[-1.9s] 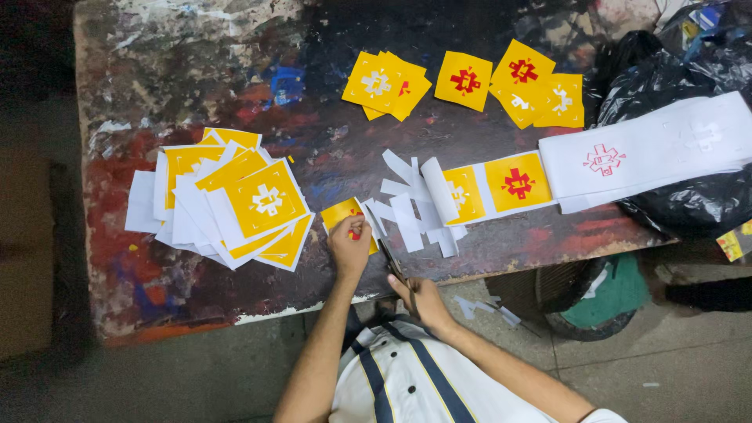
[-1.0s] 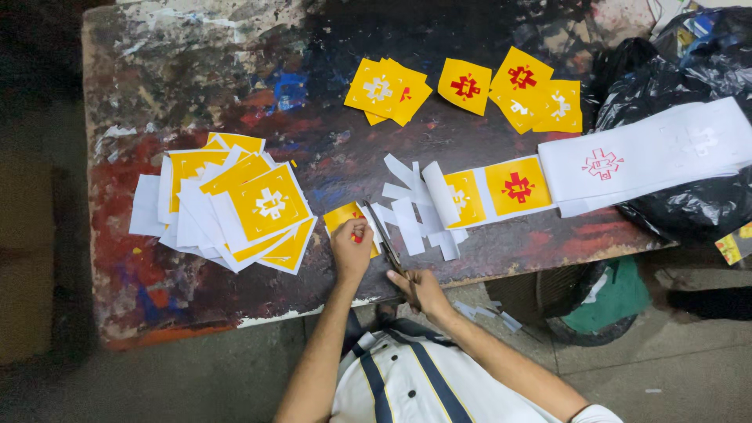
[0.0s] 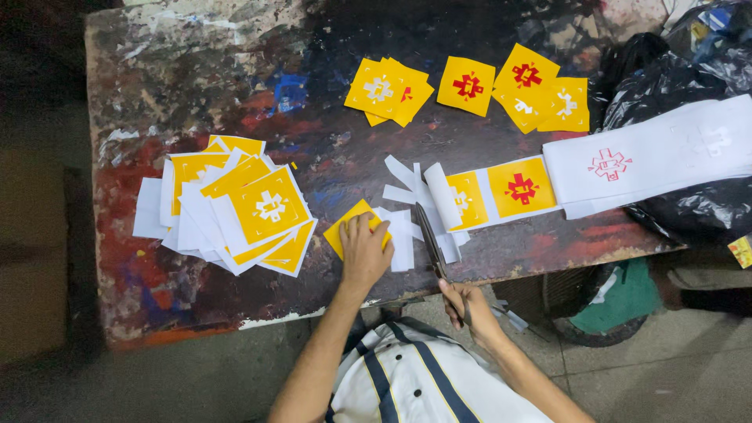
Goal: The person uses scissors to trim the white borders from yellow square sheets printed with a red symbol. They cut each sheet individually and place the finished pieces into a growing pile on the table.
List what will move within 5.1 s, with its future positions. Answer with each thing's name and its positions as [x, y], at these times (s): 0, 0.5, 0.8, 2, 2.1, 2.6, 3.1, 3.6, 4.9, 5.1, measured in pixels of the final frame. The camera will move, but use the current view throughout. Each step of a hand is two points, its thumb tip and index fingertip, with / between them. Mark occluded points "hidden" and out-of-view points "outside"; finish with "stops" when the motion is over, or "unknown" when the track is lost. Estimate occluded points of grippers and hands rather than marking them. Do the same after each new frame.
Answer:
large metal scissors: [438, 261] [424, 272] [416, 282] [406, 290] [404, 290] [413, 297] [393, 291] [387, 283] [444, 286] [443, 290]
yellow square sheet with red symbol: [357, 233] [349, 232] [350, 232] [349, 234] [347, 236] [342, 242] [341, 243] [341, 245] [302, 130] [351, 78]
left hand: [391, 243]/[386, 222] [379, 245]/[363, 231] [371, 240]/[366, 239] [375, 237]/[362, 234] [368, 238]/[360, 239] [356, 245]/[352, 252] [355, 244]/[351, 250] [354, 245]/[350, 253] [314, 137]/[308, 139] [351, 98]/[350, 95]
right hand: [443, 281]/[451, 306] [432, 292]/[441, 314] [424, 302]/[436, 325] [411, 306]/[422, 331] [411, 306]/[422, 330] [417, 318]/[431, 342] [390, 306]/[408, 327] [383, 295]/[398, 319] [447, 310]/[458, 333] [447, 314]/[458, 337]

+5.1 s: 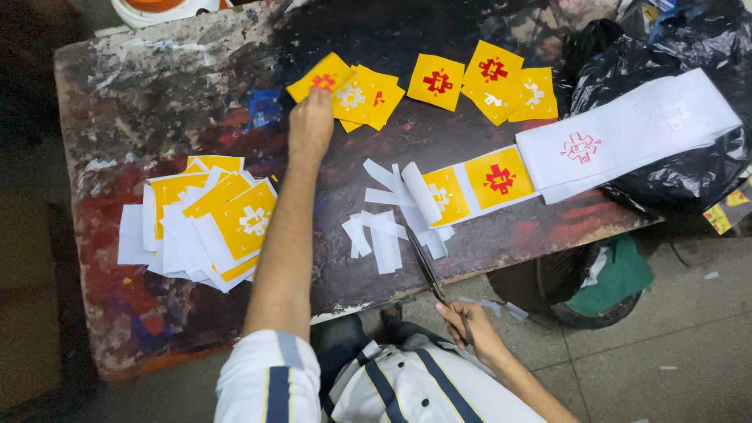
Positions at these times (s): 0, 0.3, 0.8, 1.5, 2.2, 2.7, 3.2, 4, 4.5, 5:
large metal scissors: [434, 282] [435, 283] [451, 279] [435, 275] [435, 274] [446, 272] [444, 274] [429, 273] [424, 282] [429, 281]
yellow square sheet with red symbol: [322, 83] [351, 94] stops
yellow square sheet with white symbol: [253, 220] [253, 220] [253, 220] [253, 220] [257, 223] [339, 227] [359, 234] stops
bunch of white paper scraps: [392, 221] [392, 221] [448, 288] hidden hidden hidden hidden hidden hidden hidden
left hand: [325, 103]/[324, 101] [371, 166]/[357, 142] [458, 305]/[471, 280] [427, 291]/[425, 274] [256, 233]/[208, 225] [320, 234]/[309, 229] [395, 230]/[373, 216] [393, 232]/[377, 220] [381, 222]/[371, 210] [377, 229]/[372, 225]
right hand: [440, 305]/[453, 327] [444, 309]/[457, 332] [462, 307]/[471, 328] [449, 299]/[457, 320] [447, 293]/[459, 315] [455, 291]/[465, 313] [450, 293]/[461, 313] [435, 289]/[448, 309] [428, 293]/[443, 313] [432, 297]/[443, 317]

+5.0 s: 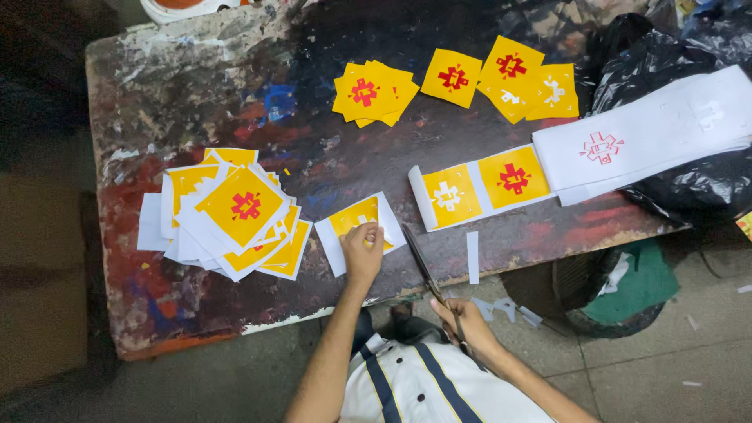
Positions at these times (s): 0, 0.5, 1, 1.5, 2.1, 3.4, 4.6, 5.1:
large metal scissors: [432, 286] [419, 287] [411, 285] [408, 280] [397, 258] [442, 282] [417, 284] [413, 286]
left hand: [382, 230]/[377, 226] [380, 230]/[367, 213] [379, 231]/[365, 214] [381, 233]/[365, 212] [381, 234]/[371, 214] [397, 237]/[384, 226] [377, 235]/[375, 237] [376, 234]/[365, 229]
right hand: [435, 302]/[446, 323] [418, 303]/[432, 324] [404, 294]/[422, 318] [405, 295]/[423, 320] [392, 266]/[408, 291] [446, 297]/[457, 323] [424, 297]/[436, 321] [417, 298]/[430, 324]

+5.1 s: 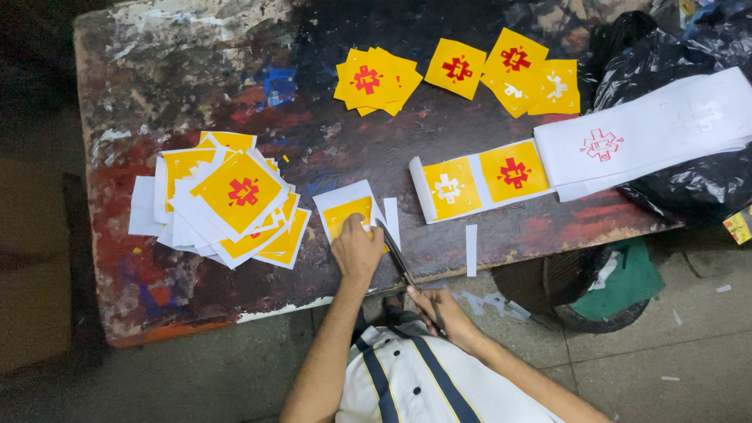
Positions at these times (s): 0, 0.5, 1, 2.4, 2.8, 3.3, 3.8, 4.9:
large metal scissors: [408, 277] [411, 280] [418, 292] [397, 271] [397, 270] [395, 269] [390, 259] [389, 245]
right hand: [412, 289]/[424, 315] [411, 294]/[425, 316] [420, 312]/[435, 335] [393, 281]/[408, 306] [393, 282]/[408, 305] [391, 283]/[406, 305] [387, 266]/[398, 293] [385, 259]/[398, 280]

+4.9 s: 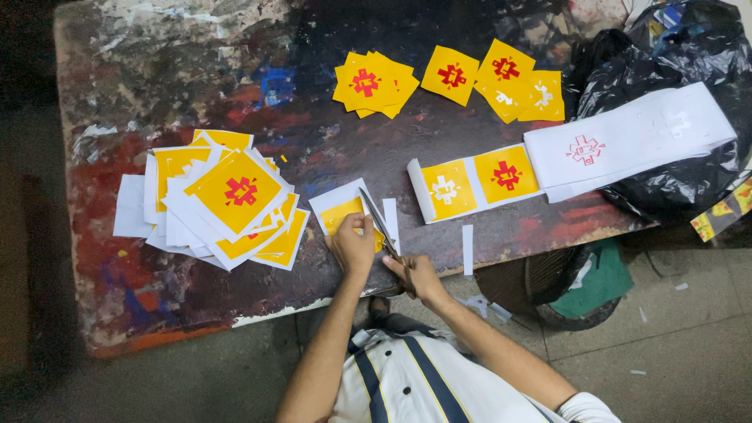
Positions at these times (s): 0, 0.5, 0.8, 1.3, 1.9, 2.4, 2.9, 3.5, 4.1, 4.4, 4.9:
large metal scissors: [390, 244] [411, 265] [415, 263] [422, 262] [421, 262] [418, 263] [415, 268] [402, 275] [391, 273] [390, 271] [384, 262]
yellow square sheet with white symbol: [348, 223] [347, 226] [348, 227] [351, 221] [348, 225] [345, 227] [345, 232] [340, 237] stops
left hand: [370, 218]/[365, 219] [364, 251]/[360, 241] [384, 235]/[367, 217] [376, 232]/[378, 221] [376, 234]/[369, 238] [374, 228]/[364, 232] [371, 230]/[357, 237] [357, 235]/[354, 244] stops
right hand: [387, 257]/[399, 279] [421, 276]/[435, 302] [427, 271]/[439, 296] [431, 274]/[450, 300] [430, 275]/[448, 294] [424, 277]/[445, 296] [420, 283]/[440, 302] [406, 291]/[426, 310] [396, 289]/[416, 310] [396, 291]/[416, 311] [385, 275]/[402, 295]

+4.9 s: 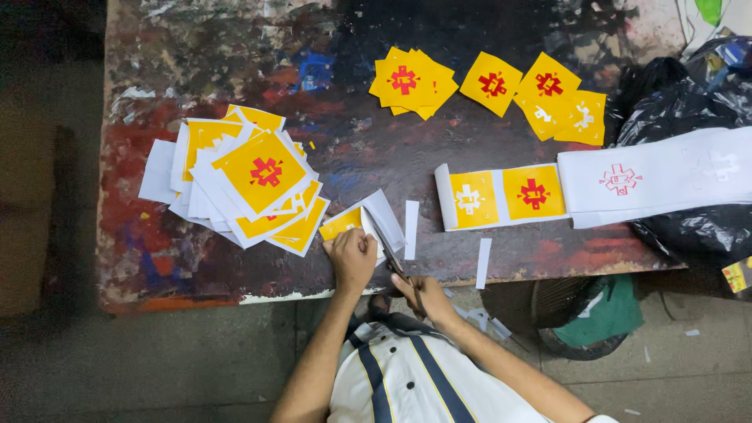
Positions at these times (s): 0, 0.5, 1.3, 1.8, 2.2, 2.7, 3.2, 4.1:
large metal scissors: [396, 264] [393, 261] [450, 255] [441, 265] [438, 266] [423, 268] stops
yellow square sheet with white symbol: [351, 236] [351, 236] [378, 202] [366, 212] [369, 209] [369, 213] stops
left hand: [371, 235]/[364, 246] [371, 236]/[365, 245] [388, 230]/[387, 227] [373, 244]/[365, 231] [405, 231]/[384, 210] [393, 232]/[385, 223] [389, 230]/[382, 231] [395, 223]/[383, 223]
right hand: [396, 278]/[410, 301] [391, 274]/[406, 296] [449, 271]/[457, 297] [444, 284]/[453, 306] [440, 284]/[451, 305] [428, 286]/[440, 310] stops

